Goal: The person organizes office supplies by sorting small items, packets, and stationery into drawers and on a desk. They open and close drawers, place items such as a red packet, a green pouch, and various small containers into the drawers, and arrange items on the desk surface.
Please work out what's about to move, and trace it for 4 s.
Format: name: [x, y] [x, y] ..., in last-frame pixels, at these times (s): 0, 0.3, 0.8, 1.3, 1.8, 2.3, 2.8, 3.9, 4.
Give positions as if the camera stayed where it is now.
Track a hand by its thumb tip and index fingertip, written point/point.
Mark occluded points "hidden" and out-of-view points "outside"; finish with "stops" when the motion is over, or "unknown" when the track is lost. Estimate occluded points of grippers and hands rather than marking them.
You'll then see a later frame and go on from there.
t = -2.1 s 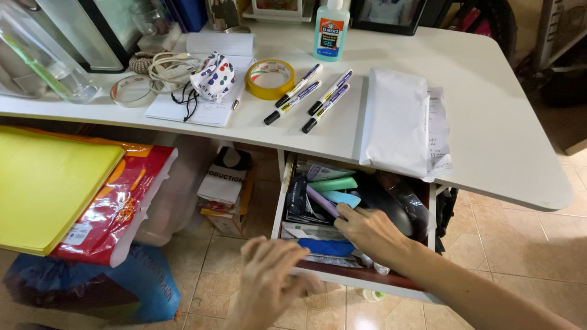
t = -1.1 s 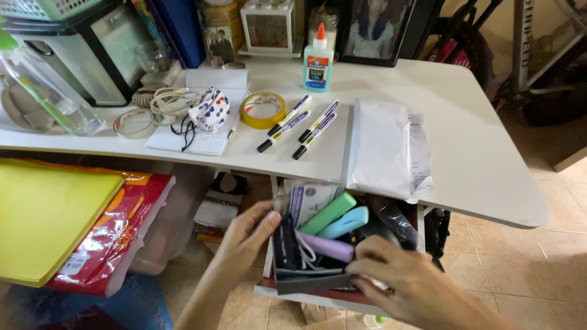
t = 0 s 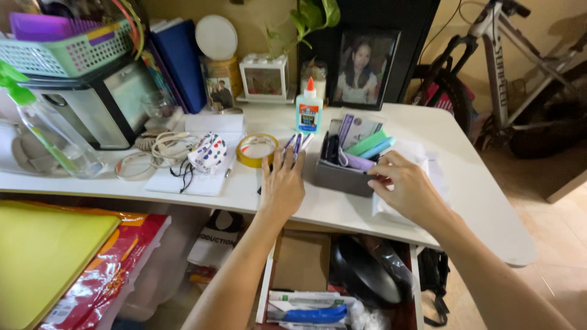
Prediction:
gray organizer box with highlighters: [350, 163] [341, 163] [333, 163] stops
black glasses case: [367, 270] [367, 270] [348, 264] [350, 273] [477, 193] [467, 191] [455, 184] stops
tan glasses case: hidden hidden hidden hidden hidden hidden [342, 289] [507, 181] [494, 176]
clear plastic bag with eyeglasses: [391, 261] [391, 261] [391, 261] [391, 261] [391, 261] [391, 261] [391, 261] [385, 286] [390, 301]
group of white markers with black caps: [293, 148] [296, 149] [283, 162] stops
left hand: [295, 176]/[300, 150] [303, 177]/[306, 147] [307, 266]/[305, 250] [318, 304]/[317, 278] [346, 267]/[341, 258] [303, 240]/[303, 231] [315, 309]/[338, 256] [374, 287]/[384, 282] [387, 291]/[398, 288]
right hand: [370, 183]/[368, 173] [370, 180]/[362, 164] [355, 300]/[356, 254] [356, 304]/[355, 252] [463, 216]/[502, 179] [439, 212]/[461, 196] [372, 326]/[362, 262] [506, 211]/[527, 189] [496, 202]/[512, 183]

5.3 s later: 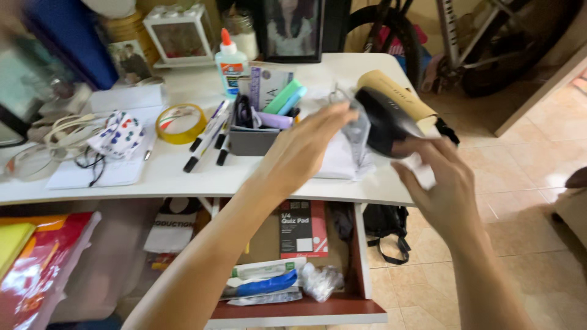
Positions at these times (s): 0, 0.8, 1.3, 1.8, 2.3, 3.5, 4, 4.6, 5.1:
clear plastic bag with eyeglasses: [353, 128] [333, 125] stops
small quiz pad: [304, 229] [290, 249] [266, 280] [164, 271] outside outside stops
gold patterned envelope: [241, 219] [241, 219] [241, 219] hidden hidden [245, 241] [153, 177] [167, 156] [162, 167]
left hand: [329, 140]/[345, 119] [247, 245]/[253, 232] [256, 255]/[265, 224] [167, 268]/[174, 246] outside [220, 260]/[225, 252] [138, 204]/[134, 186] [171, 188]/[168, 179] [244, 238]/[241, 227]
right hand: [390, 173]/[396, 150] [323, 239]/[315, 229] [306, 250]/[297, 246] [211, 251]/[195, 214] [147, 285]/[143, 274] [303, 257]/[299, 240] [258, 256]/[253, 238] [292, 222]/[295, 193] [283, 193]/[286, 184]

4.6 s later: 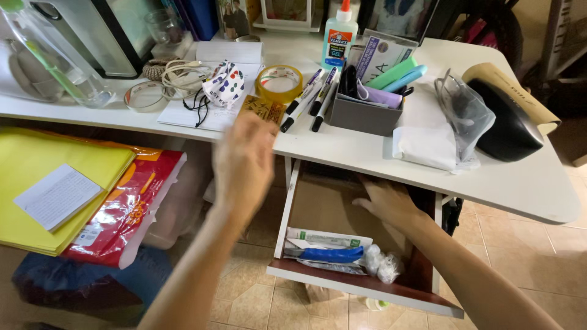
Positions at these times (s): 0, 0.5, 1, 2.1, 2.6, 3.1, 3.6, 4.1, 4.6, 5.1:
bubble wrap sheet: [335, 176] [334, 173] [342, 202] [505, 104] [484, 97] [490, 96] stops
blue utility knife: [330, 255] [330, 255] [330, 255] [330, 255] [330, 255] [330, 255] [342, 242] [356, 200] stops
crumpled white plastic bag: [382, 264] [382, 264] [382, 264] [382, 264] [382, 264] [382, 264] [382, 264] [382, 264] [381, 262] [429, 226]
white and green syringe packets: [328, 239] [328, 239] [328, 239] [328, 239] [328, 239] [328, 239] [328, 239] [328, 239] [335, 247] [340, 251]
left hand: [273, 143]/[273, 134] [315, 206]/[314, 196] [317, 193]/[330, 188] [379, 198]/[386, 180] [326, 267]/[334, 222] [321, 244]/[328, 230] [337, 217]/[333, 214] [329, 230]/[325, 208] [333, 261]/[333, 238] [337, 277]/[340, 240]
right hand: [357, 204]/[363, 178] [355, 175]/[358, 167] [358, 212]/[360, 203] [523, 138]/[498, 112] [486, 154]/[496, 100] [379, 244]/[372, 232] [364, 247]/[364, 235] [373, 210]/[375, 203] [384, 275]/[374, 248] [447, 227]/[444, 218]

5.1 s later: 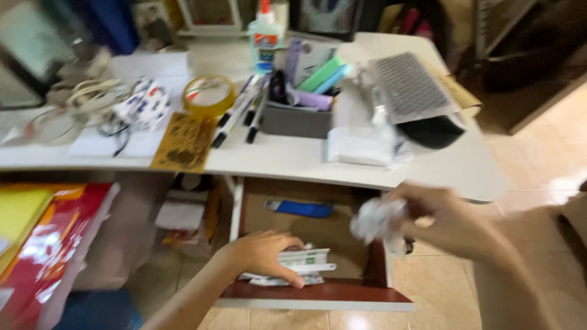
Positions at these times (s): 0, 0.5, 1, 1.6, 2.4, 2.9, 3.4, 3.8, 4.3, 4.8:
crumpled white plastic bag: [379, 221] [427, 146] [435, 151] stops
white and green syringe packets: [301, 259] [305, 255] [301, 253] [303, 254] [287, 210] [267, 205] [266, 212] [269, 210] [264, 196] [259, 106]
white plastic fork: [312, 269] [312, 269] [312, 269] [309, 267] [321, 221] [305, 230] stops
bunch of pens and markers: hidden hidden hidden hidden [288, 256] [268, 259] [274, 253] [276, 257] [280, 240] [332, 17]
left hand: [298, 290]/[301, 247] [291, 271]/[309, 240] [293, 251]/[301, 238] [292, 251]/[299, 242] [295, 204]/[300, 215] [275, 229]/[268, 218] [268, 237]/[263, 222] [270, 232]/[264, 220] [263, 218]/[256, 207] [274, 134]/[265, 130]
right hand: [394, 220]/[391, 211] [424, 165]/[435, 127] [337, 257]/[327, 227] [338, 270]/[337, 256] [341, 224]/[338, 214] [290, 269]/[286, 247] [302, 264]/[289, 240] [309, 253]/[289, 231] [314, 250]/[306, 227] [311, 32]/[313, 18]

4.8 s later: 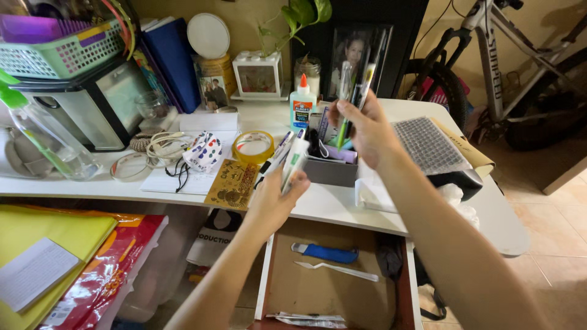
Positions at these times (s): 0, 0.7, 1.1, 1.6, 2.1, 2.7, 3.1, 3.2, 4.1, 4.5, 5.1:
white and green syringe packets: [294, 160] [307, 148] [349, 183] [318, 188] stops
bunch of pens and markers: [355, 96] [324, 129] stops
small white zip packet: [310, 321] [310, 321] [310, 321] [310, 321] [323, 323] [317, 311] [320, 283] [322, 275] [341, 128] [359, 175] [363, 155]
white papers with binder clip: hidden hidden hidden hidden hidden hidden [315, 308] [344, 297] [387, 179] [421, 140] [382, 146]
left hand: [306, 183]/[298, 179] [324, 161]/[318, 158] [359, 201]/[347, 175] [317, 200]/[316, 166] outside/[299, 313] [302, 308]/[304, 294] [311, 283]/[316, 269] [310, 272]/[314, 262] [313, 135]/[313, 125] [356, 156]/[357, 147] [374, 187]/[366, 157]
right hand: [338, 107]/[341, 97] [339, 127]/[365, 88] [367, 157]/[365, 143] [353, 200]/[350, 175] [346, 320]/[349, 306] [342, 312]/[334, 296] [348, 292]/[332, 268] [350, 287]/[339, 274] [426, 189]/[422, 174] [447, 160]/[447, 150] [387, 185]/[377, 164]

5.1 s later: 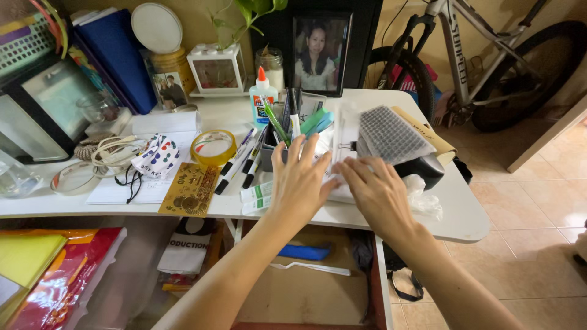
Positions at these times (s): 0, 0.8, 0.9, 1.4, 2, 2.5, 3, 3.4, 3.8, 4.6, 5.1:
blue utility knife: [303, 252] [314, 253] [315, 255] [312, 270] [296, 213] [310, 161] [344, 186] [351, 197] [345, 196] stops
white plastic fork: [312, 268] [312, 268] [312, 268] [323, 281] [325, 235] [309, 204] [354, 207] hidden hidden hidden hidden
dark drawstring pouch: [362, 249] [361, 233] [362, 234] [363, 235] [436, 137] [401, 129] [398, 118] stops
left hand: [340, 183]/[330, 152] [292, 271]/[305, 245] [292, 270]/[305, 247] [288, 271]/[297, 261] [283, 233]/[288, 222] [314, 194]/[309, 182] [326, 200]/[332, 187] [326, 203]/[340, 183] [342, 205]/[355, 174] [338, 214]/[336, 154] [277, 222]/[273, 200]
right hand: [352, 180]/[341, 159] [362, 282]/[352, 254] [360, 270]/[355, 251] [357, 258]/[352, 248] [472, 138]/[474, 127] [405, 148]/[400, 115] [368, 219]/[366, 207] [373, 212]/[375, 200] [357, 206]/[357, 171] [356, 212]/[368, 163] [352, 256]/[353, 243]

